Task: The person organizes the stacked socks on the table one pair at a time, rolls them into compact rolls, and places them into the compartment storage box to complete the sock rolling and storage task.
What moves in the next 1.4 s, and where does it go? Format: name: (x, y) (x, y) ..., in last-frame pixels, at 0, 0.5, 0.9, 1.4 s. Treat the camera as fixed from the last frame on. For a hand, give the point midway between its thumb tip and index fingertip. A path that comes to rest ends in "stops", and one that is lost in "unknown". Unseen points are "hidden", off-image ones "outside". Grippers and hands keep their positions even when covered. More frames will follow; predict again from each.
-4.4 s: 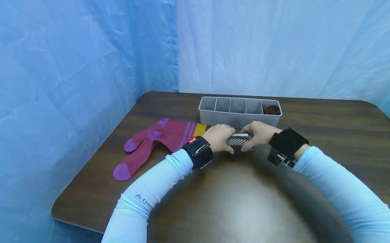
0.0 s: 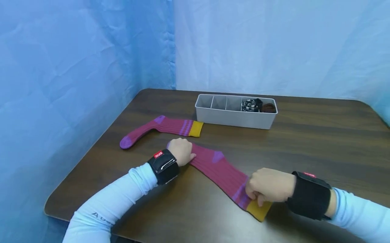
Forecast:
maroon sock with yellow cuff: (217, 166) (235, 170) (242, 170) (242, 169)
left hand: (189, 154) (223, 146) (239, 144) (240, 144)
right hand: (254, 201) (239, 225) (225, 222) (223, 221)

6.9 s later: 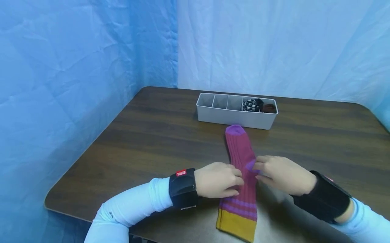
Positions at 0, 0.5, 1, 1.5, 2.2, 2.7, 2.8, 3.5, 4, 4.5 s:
maroon sock with yellow cuff: (247, 171) (244, 169) (244, 169) (244, 168) (244, 165) (244, 164) (244, 164) (243, 158) (243, 161) (241, 161)
left hand: (238, 192) (226, 223) (226, 222) (228, 203) (235, 199) (230, 196) (230, 192) (236, 174) (232, 179) (232, 172)
right hand: (252, 178) (250, 231) (246, 235) (248, 218) (245, 201) (246, 206) (246, 202) (248, 179) (247, 186) (248, 179)

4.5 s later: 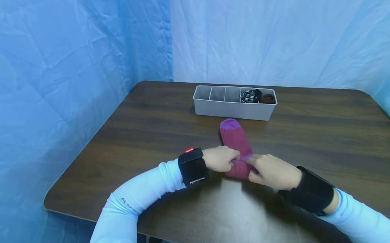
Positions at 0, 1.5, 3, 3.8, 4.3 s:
left hand: (231, 166) (230, 166) (232, 165) (235, 153) (234, 153)
right hand: (247, 173) (243, 172) (240, 165) (238, 158) (240, 152)

